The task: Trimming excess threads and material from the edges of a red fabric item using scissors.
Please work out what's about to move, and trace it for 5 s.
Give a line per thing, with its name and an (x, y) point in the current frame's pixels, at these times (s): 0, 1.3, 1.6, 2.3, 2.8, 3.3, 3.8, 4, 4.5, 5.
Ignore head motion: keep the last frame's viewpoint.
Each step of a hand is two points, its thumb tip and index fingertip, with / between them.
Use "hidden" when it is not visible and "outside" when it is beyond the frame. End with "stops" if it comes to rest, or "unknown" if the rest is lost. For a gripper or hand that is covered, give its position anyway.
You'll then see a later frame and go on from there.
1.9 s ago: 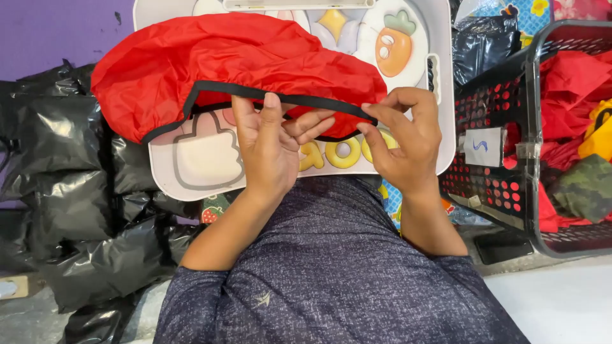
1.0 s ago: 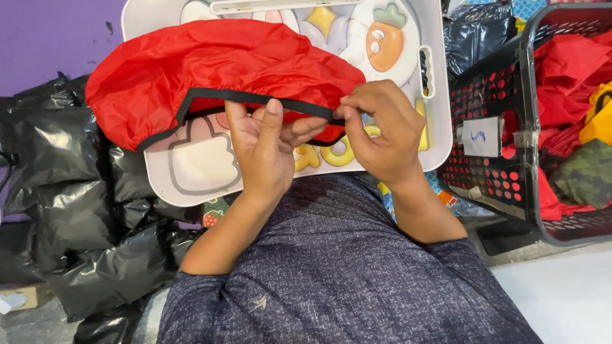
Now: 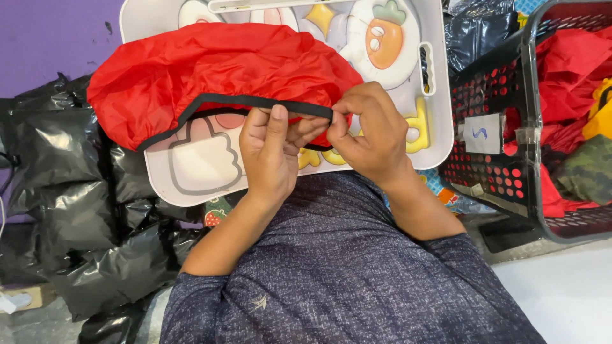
red fabric cover with black trim: (222, 73) (241, 74) (248, 71) (292, 67) (258, 67) (231, 71) (222, 75) stops
pink-handled scissors: hidden hidden hidden hidden hidden hidden hidden hidden (460, 114) (480, 115)
left hand: (276, 110)/(287, 105) (325, 118)/(305, 84) (324, 119)/(305, 88) (341, 93)/(331, 71) (337, 92)/(323, 63) (324, 87)/(310, 62) (325, 86)/(310, 63) (326, 88)/(310, 64) (332, 94)/(315, 67) (333, 96)/(316, 68)
right hand: (339, 105)/(336, 107) (333, 109)/(333, 106) (335, 102)/(333, 107) (543, 102)/(523, 92) (432, 145)/(434, 145) (412, 159)/(415, 157) (440, 173)/(438, 174) (428, 170)/(434, 170) (434, 152)/(441, 145) (446, 133)/(477, 128)

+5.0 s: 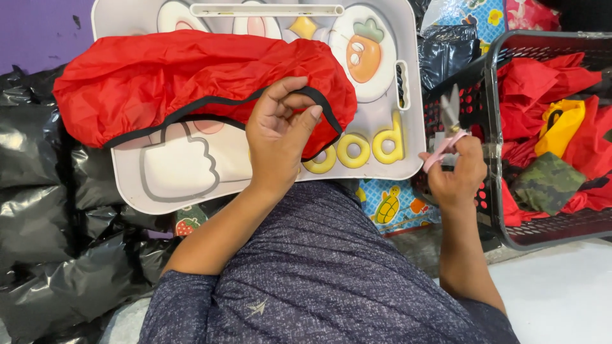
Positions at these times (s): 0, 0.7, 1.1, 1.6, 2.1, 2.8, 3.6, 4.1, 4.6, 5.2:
red fabric cover with black trim: (204, 78) (200, 79) (197, 81) (190, 84) (184, 87) (178, 88) (171, 90) (170, 92) stops
pink-handled scissors: (451, 132) (376, 135) (383, 135) (385, 137) (390, 132) (402, 127) (393, 133) (392, 134) stops
left hand: (319, 108)/(303, 80) (318, 116)/(304, 88) (317, 120)/(304, 91) (313, 121)/(298, 91) (308, 124)/(289, 81) (307, 126)/(289, 80) (308, 127)/(287, 78) (306, 126)/(284, 83) (302, 131)/(279, 89) (301, 133)/(279, 88)
right hand: (421, 148)/(448, 144) (390, 165)/(398, 154) (400, 158)/(406, 156) (398, 162)/(408, 154) (407, 160)/(420, 146) (422, 155)/(428, 149) (418, 163)/(430, 145) (416, 165)/(427, 149) (415, 165)/(424, 150) (418, 166)/(428, 154)

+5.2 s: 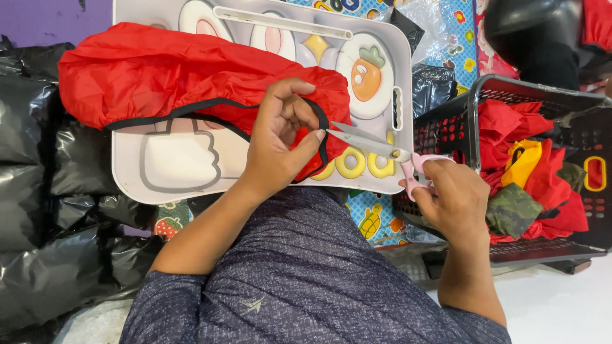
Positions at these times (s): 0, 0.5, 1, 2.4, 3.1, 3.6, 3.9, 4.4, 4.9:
red fabric cover with black trim: (204, 79) (203, 79) (204, 79) (212, 78) (230, 79) (235, 81) (237, 82) (239, 81) (234, 79)
pink-handled scissors: (394, 152) (391, 153) (387, 155) (381, 154) (367, 159) (364, 158) (360, 159) (363, 158) (374, 156)
left hand: (321, 133)/(309, 89) (320, 136)/(308, 89) (321, 131)/(307, 85) (323, 123)/(298, 92) (325, 122)/(300, 96) (324, 120)/(299, 96) (322, 120)/(295, 97) (324, 121)/(297, 99) (323, 117)/(296, 92)
right hand: (414, 179)/(424, 169) (414, 180)/(421, 168) (406, 184)/(415, 172) (394, 182)/(402, 176) (375, 190)/(381, 182) (377, 189)/(379, 182) (371, 189)/(374, 183) (374, 187)/(377, 181) (378, 186)/(381, 179)

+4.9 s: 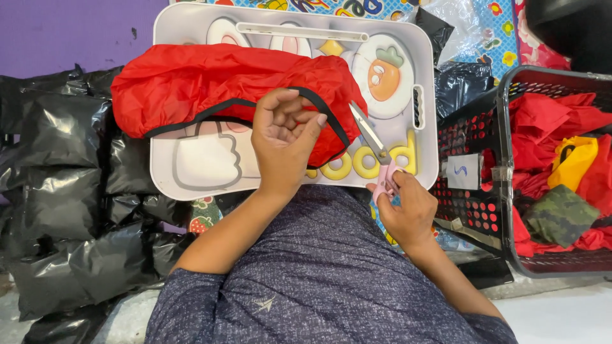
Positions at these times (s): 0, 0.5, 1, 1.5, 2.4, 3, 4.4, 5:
red fabric cover with black trim: (237, 84) (236, 85) (237, 77) (237, 73) (236, 73) (234, 74) (236, 82) (257, 91)
pink-handled scissors: (382, 154) (367, 157) (364, 158) (364, 159) (371, 157) (365, 157) (392, 116) (400, 104)
left hand: (322, 116)/(294, 93) (314, 111)/(306, 93) (312, 109)/(303, 105) (311, 112)/(300, 110) (312, 113)/(300, 109) (313, 114)/(301, 108) (307, 112)/(310, 113) (339, 130)/(345, 133)
right hand: (388, 185)/(389, 176) (378, 187)/(381, 180) (373, 191)/(377, 184) (371, 191)/(376, 188) (376, 190)/(380, 183) (373, 188)/(377, 181) (404, 153)/(408, 144) (369, 157)/(391, 139)

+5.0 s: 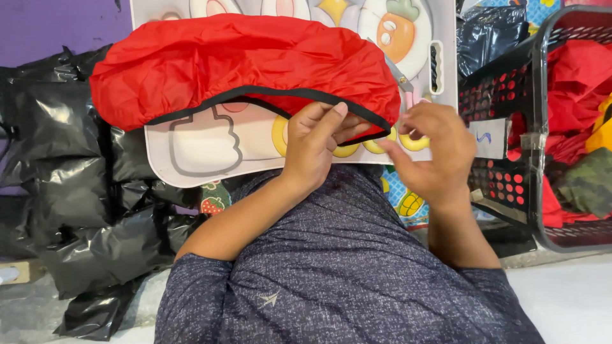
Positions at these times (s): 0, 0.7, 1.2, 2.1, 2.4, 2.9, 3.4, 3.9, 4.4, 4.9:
red fabric cover with black trim: (246, 67) (271, 71) (280, 70) (258, 73) (286, 81) (297, 97) (294, 125) (294, 144) (310, 153) (323, 145)
left hand: (343, 107)/(350, 109) (271, 99)/(275, 109) (273, 97)/(278, 103) (274, 90)/(290, 103) (317, 108)/(331, 125) (268, 116)/(271, 111) (212, 119)/(206, 145) (220, 140)/(208, 151) (238, 125)/(236, 132) (251, 127)/(247, 131)
right hand: (377, 138)/(403, 115) (423, 117)/(426, 122) (380, 125)/(396, 112) (358, 113)/(371, 86) (339, 96)/(332, 92) (358, 99)/(356, 99) (353, 77)/(353, 84) (308, 96)/(308, 101) (279, 98)/(273, 87) (260, 114)/(255, 111)

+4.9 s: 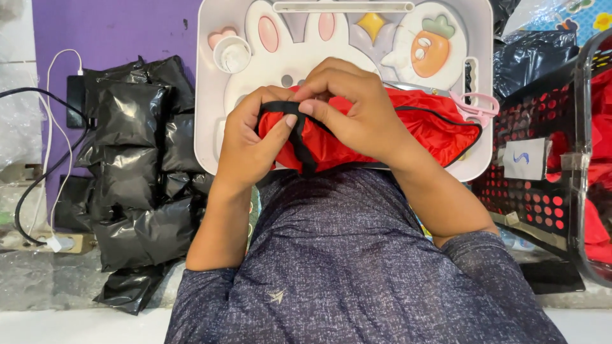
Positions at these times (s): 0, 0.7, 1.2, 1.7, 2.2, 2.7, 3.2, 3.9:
red fabric cover with black trim: (354, 134) (358, 131) (312, 123) (365, 125) (361, 131) (364, 132) (361, 133) (358, 132)
pink-handled scissors: (449, 97) (449, 97) (449, 97) (443, 93) (439, 95) (504, 65) (387, 132) (373, 142)
left hand: (293, 114)/(288, 117) (289, 110)/(286, 110) (271, 72)/(263, 67) (317, 105)/(304, 97) (314, 107)/(302, 100) (322, 120)/(312, 113) (317, 118)/(313, 109) (321, 127)/(316, 115)
right hand: (301, 103)/(297, 99) (321, 87)/(320, 91) (295, 166)/(285, 147) (469, 106)/(468, 97) (480, 125)/(470, 103) (490, 114)/(495, 104) (382, 185)/(397, 154) (384, 176)/(395, 164)

